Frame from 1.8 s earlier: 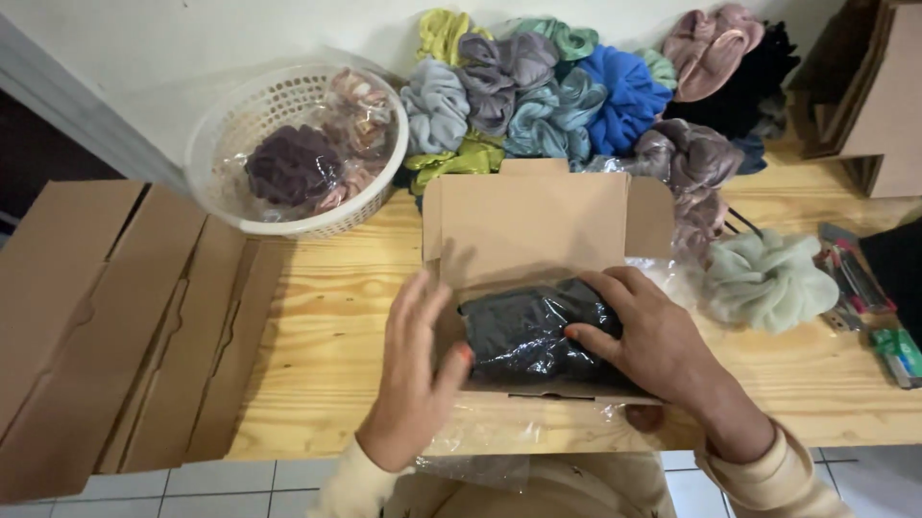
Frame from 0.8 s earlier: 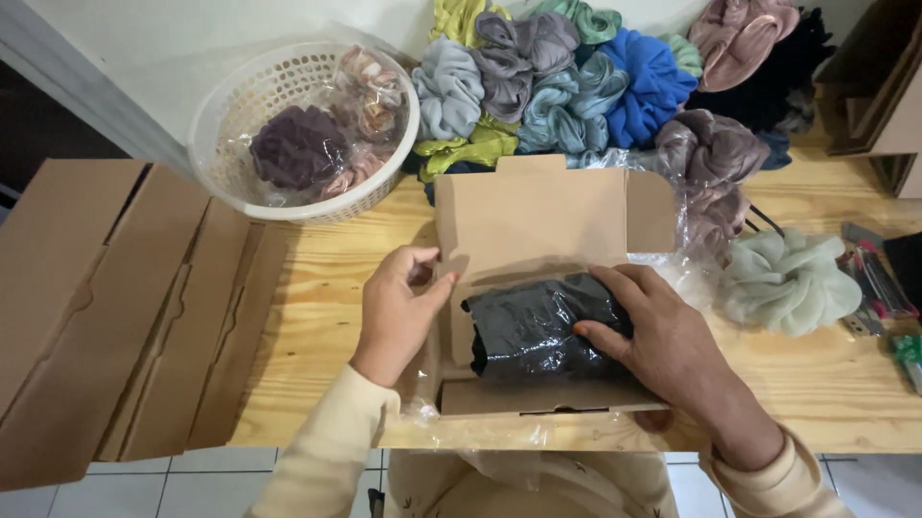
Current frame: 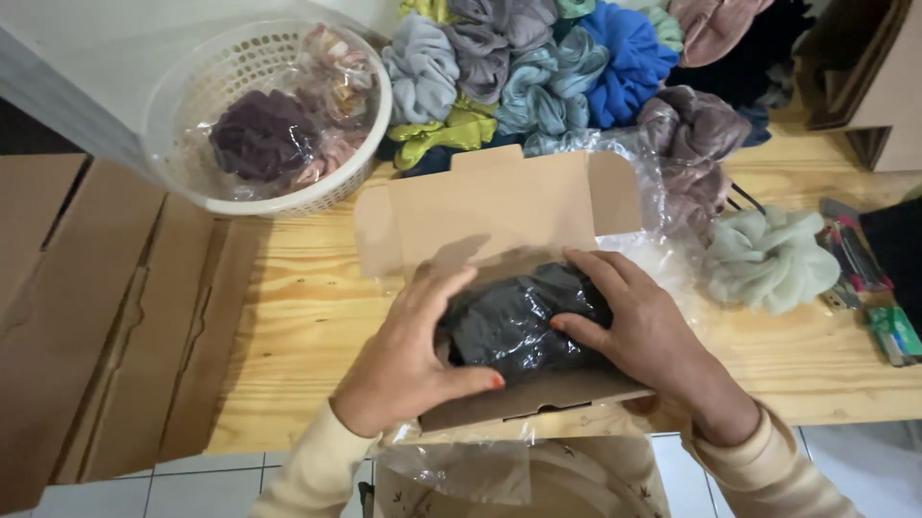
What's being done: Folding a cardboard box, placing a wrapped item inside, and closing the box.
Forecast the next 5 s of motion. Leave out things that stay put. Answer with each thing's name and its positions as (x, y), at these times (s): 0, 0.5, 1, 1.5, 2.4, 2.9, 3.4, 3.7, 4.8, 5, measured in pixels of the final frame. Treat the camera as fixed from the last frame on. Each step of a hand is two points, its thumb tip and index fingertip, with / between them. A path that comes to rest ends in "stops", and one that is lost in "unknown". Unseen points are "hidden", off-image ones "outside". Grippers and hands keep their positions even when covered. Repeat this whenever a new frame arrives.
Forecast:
brown cardboard mailer box: (521, 295) (520, 297) (521, 299) (529, 306) (539, 319) (535, 318) (561, 342) (540, 338) (527, 340) (514, 335)
black plastic-wrapped item: (529, 319) (530, 343) (531, 345) (541, 352) (550, 360) (551, 359) (559, 350) (540, 388) (519, 367) (505, 357)
left hand: (493, 365)/(477, 271) (490, 371)/(491, 308) (506, 369)/(511, 306) (517, 373)/(514, 320) (526, 378)/(521, 324) (524, 378)/(520, 321) (526, 369)/(519, 318) (514, 364)/(511, 327) (404, 317)/(392, 270) (391, 318)/(386, 273)
right hand: (557, 322)/(567, 251) (564, 375)/(557, 278) (558, 397)/(551, 304) (582, 400)/(559, 321) (628, 293)/(609, 267) (610, 206)/(604, 179) (649, 237)/(662, 251) (646, 352)/(636, 346) (464, 357)/(469, 287) (410, 329)/(379, 269)

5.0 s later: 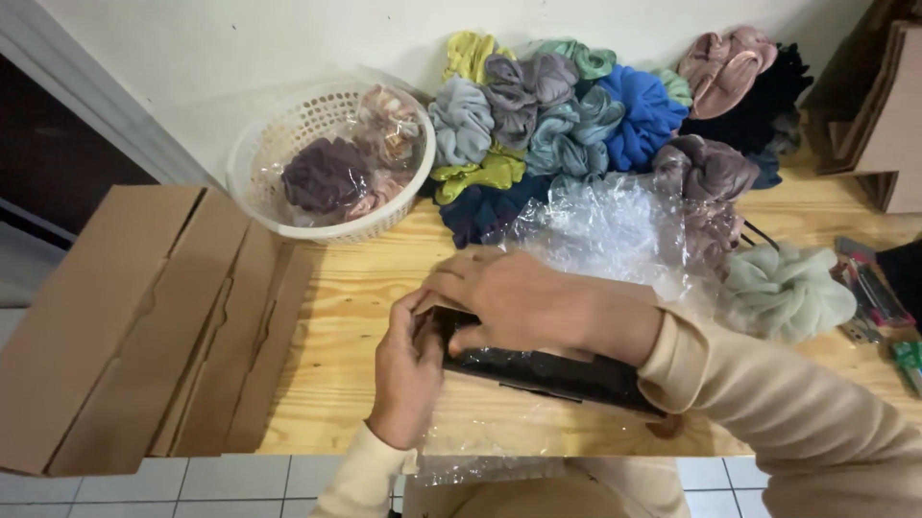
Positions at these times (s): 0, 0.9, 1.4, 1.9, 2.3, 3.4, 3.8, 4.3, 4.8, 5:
black plastic-wrapped item: (536, 370) (533, 349) (533, 352) (532, 355) (532, 355) (530, 348) (533, 356) (534, 355) (535, 365) (533, 364)
left hand: (432, 333)/(430, 292) (426, 314)/(419, 306) (431, 302)/(427, 282) (430, 296)/(436, 272) (423, 291)/(435, 279) (444, 298)/(449, 256) (465, 293)/(442, 278) (477, 293)/(437, 295) (464, 295)/(442, 296) (465, 296)/(448, 288)
right hand: (452, 339)/(426, 286) (467, 257)/(451, 252) (465, 269)/(450, 259) (469, 270)/(452, 263) (471, 271)/(451, 267) (474, 266)/(457, 258) (475, 262)/(458, 257) (477, 264)/(460, 258) (464, 291)/(450, 286) (466, 293)/(450, 287)

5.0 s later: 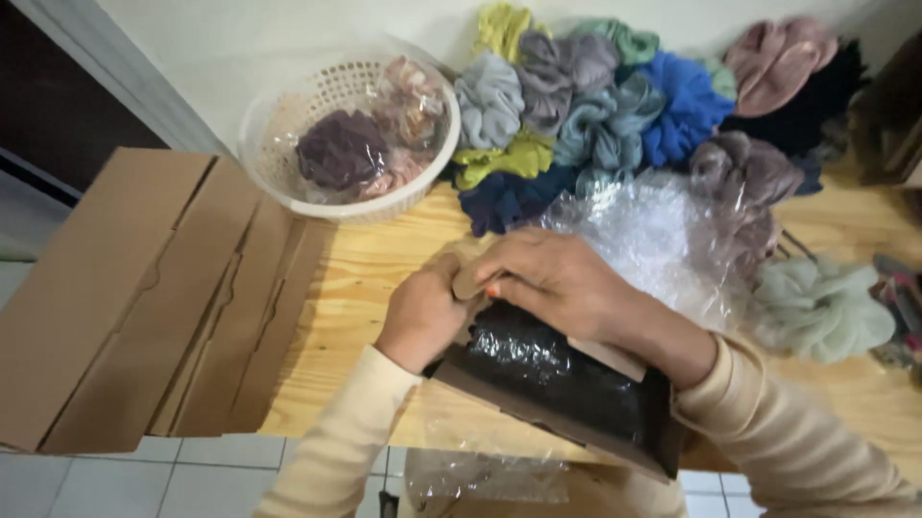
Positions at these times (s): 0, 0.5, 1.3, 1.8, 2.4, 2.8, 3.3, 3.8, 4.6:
brown cardboard mailer box: (559, 366) (566, 367) (569, 369) (596, 363) (586, 340) (574, 328) (572, 315) (579, 309) (589, 320)
black plastic-wrapped item: (550, 367) (557, 367) (571, 401) (575, 386) (585, 365) (576, 346) (573, 333) stops
left hand: (482, 288)/(464, 278) (479, 289)/(477, 276) (497, 382)/(474, 266) (496, 342)/(482, 281) (494, 335)/(470, 278) (494, 332)/(460, 281) (498, 332)/(450, 284) (504, 329)/(457, 276) (500, 325)/(464, 275)
right hand: (488, 289)/(471, 281) (498, 284)/(486, 286) (474, 379)/(457, 331) (660, 332)/(624, 273) (737, 327)/(741, 286) (717, 327)/(715, 283) (690, 320)/(722, 283) (685, 321)/(704, 272) (712, 318)/(738, 280)

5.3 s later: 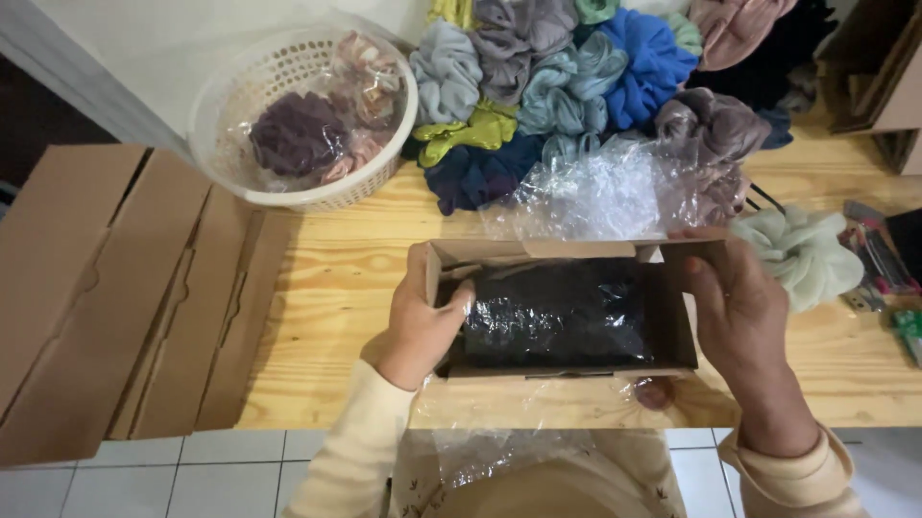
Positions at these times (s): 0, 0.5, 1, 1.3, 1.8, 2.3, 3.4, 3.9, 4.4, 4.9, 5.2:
brown cardboard mailer box: (562, 307) (560, 315) (554, 329) (553, 339) (559, 343) (541, 243) (524, 253) stops
black plastic-wrapped item: (555, 317) (547, 324) (544, 334) (543, 346) (526, 368) (529, 252) (516, 260) (511, 271) hidden hidden hidden
left hand: (469, 281)/(444, 266) (482, 274)/(449, 260) (482, 283)/(452, 266) (473, 286)/(452, 260) (462, 305)/(452, 268) (458, 208)/(448, 179) (432, 220)/(448, 178) (474, 313)/(456, 289) (468, 293)/(465, 289) (480, 303)/(482, 289) (476, 306)/(483, 290)
right hand: (694, 257)/(687, 235) (683, 279)/(695, 246) (696, 325)/(702, 268) (700, 352)/(705, 290) (686, 380)/(691, 327) (652, 236)/(659, 202) (588, 248)/(565, 211) (566, 281)/(548, 227) (551, 286)/(537, 254) (539, 292)/(532, 268) (538, 295)/(539, 287)

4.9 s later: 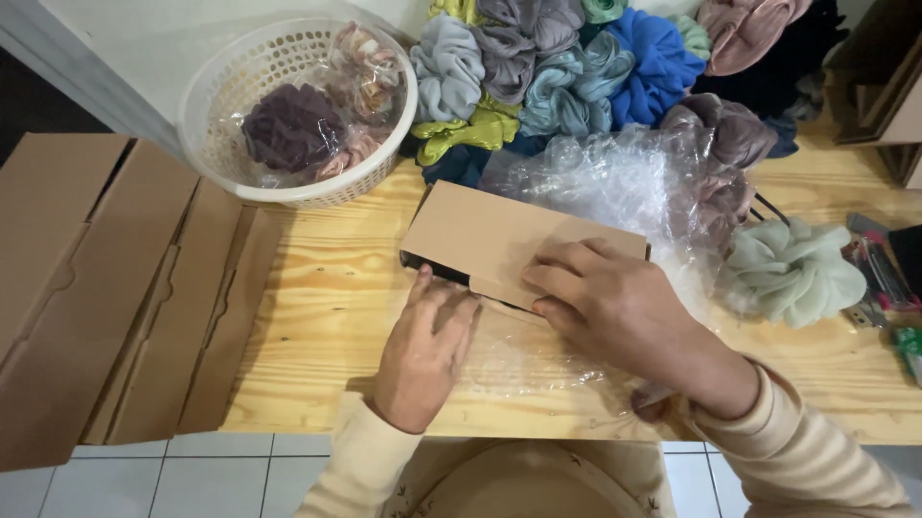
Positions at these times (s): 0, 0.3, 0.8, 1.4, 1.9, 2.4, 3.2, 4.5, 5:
left hand: (473, 310)/(476, 295) (469, 313)/(477, 296) (465, 318)/(469, 301) (469, 313)/(475, 282) (451, 305)/(451, 248) (466, 306)/(453, 238) (459, 273)/(431, 216) stops
right hand: (534, 300)/(527, 276) (533, 303)/(534, 295) (541, 291)/(538, 295) (517, 294)/(516, 289) (506, 318)/(496, 293) (544, 340)/(526, 285) (527, 293)/(516, 263) (528, 283)/(513, 259) (515, 294)/(507, 277)

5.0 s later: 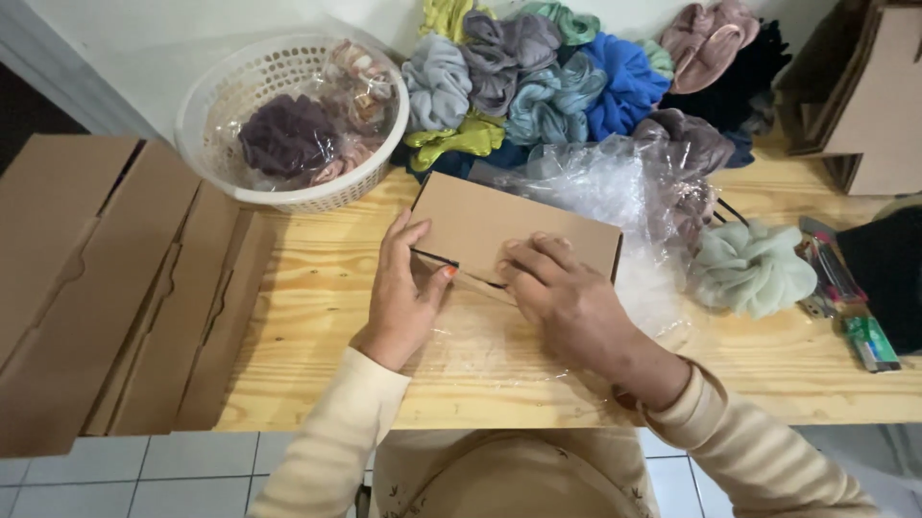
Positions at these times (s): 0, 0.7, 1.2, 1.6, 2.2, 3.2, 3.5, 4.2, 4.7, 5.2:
brown cardboard mailer box: (513, 248) (511, 248) (519, 240) (525, 238) (533, 236) (540, 215) (483, 213) (475, 225) stops
left hand: (451, 268)/(426, 220) (455, 275)/(428, 226) (464, 277)/(463, 240) (458, 265)/(427, 214) (461, 263)/(438, 209) (450, 237)/(414, 168) (426, 203)/(380, 114) (423, 191)/(370, 124) stops
right hand: (506, 287)/(499, 271) (501, 303)/(483, 266) (520, 278)/(489, 256) (499, 266)/(493, 255) (511, 260)/(501, 256) (593, 283)/(603, 212) (540, 312)/(553, 226) (523, 223)/(499, 171) (516, 217)/(490, 182) (519, 218)/(496, 186)

